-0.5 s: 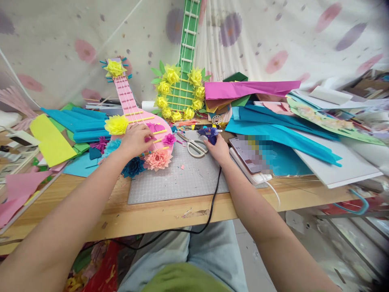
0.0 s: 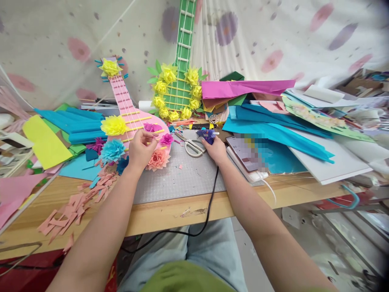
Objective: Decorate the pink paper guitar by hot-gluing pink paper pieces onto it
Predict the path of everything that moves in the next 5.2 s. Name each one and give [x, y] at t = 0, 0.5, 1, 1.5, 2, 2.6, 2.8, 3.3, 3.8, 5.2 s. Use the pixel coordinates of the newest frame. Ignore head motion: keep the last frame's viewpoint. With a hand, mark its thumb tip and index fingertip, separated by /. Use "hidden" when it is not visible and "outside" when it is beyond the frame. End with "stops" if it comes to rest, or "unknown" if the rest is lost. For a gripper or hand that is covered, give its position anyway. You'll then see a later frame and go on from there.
blue hot glue gun: [207, 135] [209, 136] [200, 140] [187, 145] [186, 146] [186, 145] [187, 145] [214, 131] [209, 132] [209, 130]
small pink paper piece: [154, 137] [148, 139] [155, 142] [157, 145] [159, 144] [160, 145] [161, 144] [156, 140] [172, 124] [171, 127]
left hand: [155, 140]/[152, 137] [146, 143]/[145, 142] [153, 145]/[151, 141] [154, 145]/[153, 144] [157, 146]/[157, 146] [158, 146]/[158, 146] [159, 147]/[159, 146] [154, 140]/[154, 140] [172, 125]/[168, 125] [171, 129]/[161, 123]

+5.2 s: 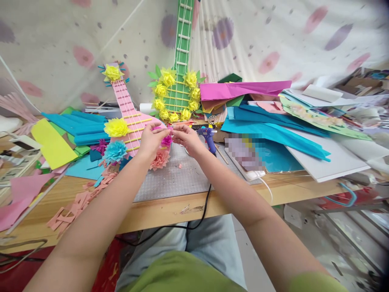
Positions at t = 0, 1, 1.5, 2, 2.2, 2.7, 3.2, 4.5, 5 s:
left hand: [169, 130]/[160, 124] [164, 144]/[173, 135] [161, 150]/[170, 144] [162, 150]/[171, 145] [161, 150]/[170, 145] [162, 150]/[170, 145] [161, 151]/[170, 145] [134, 134]/[138, 130] [146, 141]/[143, 142]
right hand: [170, 131]/[175, 130] [181, 135]/[181, 127] [174, 134]/[166, 130] [171, 133]/[165, 133] [172, 134]/[164, 133] [171, 137]/[163, 133] [174, 139]/[166, 132] [214, 127]/[212, 124] [202, 137]/[210, 133]

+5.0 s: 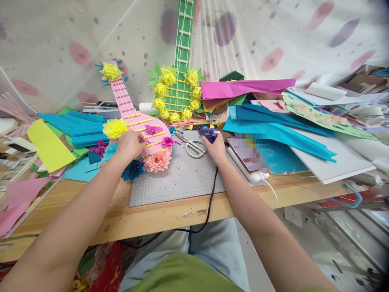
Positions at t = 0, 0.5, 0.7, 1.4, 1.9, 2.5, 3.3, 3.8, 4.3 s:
small pink paper piece: [146, 142] [146, 142] [146, 142] [146, 142] [146, 142] [146, 142] hidden hidden [154, 145]
left hand: [146, 142]/[144, 144] [147, 142]/[143, 142] [147, 143]/[143, 144] [146, 143]/[144, 144] [143, 139]/[143, 138] [128, 131]/[131, 137] [104, 143]/[105, 142] [114, 137]/[118, 143] [155, 145]/[148, 143]
right hand: [204, 138]/[211, 134] [203, 140]/[210, 136] [203, 140]/[210, 136] [203, 140]/[210, 136] [203, 140]/[210, 136] [210, 129]/[218, 120] [146, 140]/[144, 142] [149, 140]/[147, 142] [159, 147]/[158, 141]

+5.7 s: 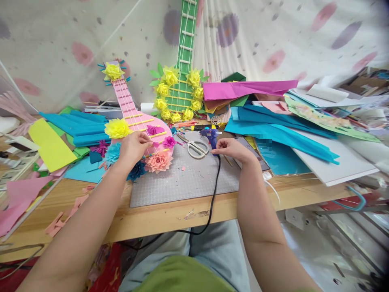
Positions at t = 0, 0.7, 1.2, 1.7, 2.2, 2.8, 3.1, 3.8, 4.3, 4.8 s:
blue hot glue gun: [210, 135] [211, 134] [211, 133] [211, 134] [197, 139] [187, 146] [186, 147] [186, 146] [195, 139] [210, 135]
small pink paper piece: hidden hidden [152, 140] [147, 136] [154, 140] [157, 143] [159, 144] [160, 144] [158, 143] [153, 140]
left hand: [151, 144]/[148, 142] [154, 143]/[144, 138] [150, 143]/[144, 140] [146, 139]/[145, 134] [156, 145]/[150, 139] [157, 147]/[151, 141] [158, 146]/[152, 141] [159, 147]/[153, 141] [158, 147]/[153, 142] [156, 146]/[150, 142]
right hand: [210, 153]/[219, 151] [204, 143]/[215, 136] [204, 143]/[212, 136] [206, 142]/[209, 141] [189, 143]/[193, 148] [180, 154]/[179, 148] [180, 155]/[179, 148] [180, 153]/[180, 148] [188, 144]/[189, 141] [204, 139]/[210, 140]

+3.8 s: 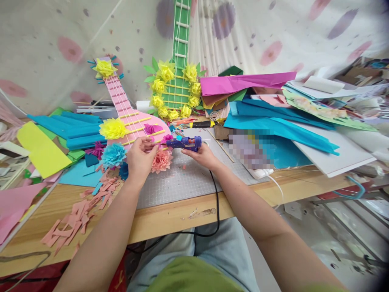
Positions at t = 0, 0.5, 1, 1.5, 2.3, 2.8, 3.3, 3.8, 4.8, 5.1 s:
blue hot glue gun: [186, 144] [195, 136] [210, 131] stops
small pink paper piece: [159, 143] [156, 142] [151, 139] [151, 140] [154, 141] [159, 143] [159, 144] [157, 146] hidden hidden
left hand: [158, 146]/[152, 140] [157, 146]/[151, 142] [155, 145]/[148, 141] [152, 145]/[147, 143] [154, 143]/[147, 144] [155, 148]/[156, 142] [156, 147]/[158, 147] [152, 148]/[155, 146] [165, 146]/[164, 147] [166, 145]/[164, 148]
right hand: [180, 151]/[179, 146] [188, 142]/[189, 139] [204, 135]/[210, 137] [209, 129]/[221, 119] [155, 144]/[165, 134] [161, 145]/[166, 135] [168, 136]/[171, 132] [166, 142]/[166, 137] [169, 139]/[172, 129] [169, 138]/[171, 130]

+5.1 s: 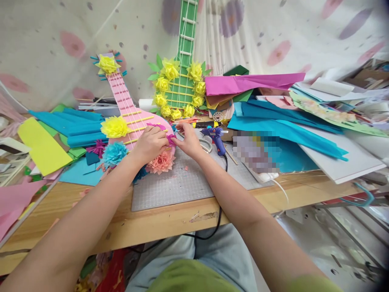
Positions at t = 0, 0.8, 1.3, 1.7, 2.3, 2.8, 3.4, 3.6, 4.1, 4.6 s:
blue hot glue gun: [214, 135] [214, 135] [214, 135] [214, 135] [214, 135] [216, 135] [213, 134] [215, 131] [193, 145] [192, 145]
left hand: [168, 145]/[167, 148] [169, 143]/[168, 146] [163, 139]/[165, 137] [145, 135]/[147, 135] [157, 145]/[155, 143] [154, 142]/[155, 142] [153, 135]/[155, 134] [154, 138]/[153, 135] [157, 146]/[158, 145] [160, 147]/[160, 146]
right hand: [172, 138]/[174, 129] [172, 138]/[173, 128] [175, 148]/[172, 129] [186, 132]/[184, 128] [229, 120]/[225, 124] [214, 130]/[217, 125] [206, 141]/[211, 139] [207, 136]/[211, 138] [186, 150]/[190, 152] [185, 152]/[189, 154]

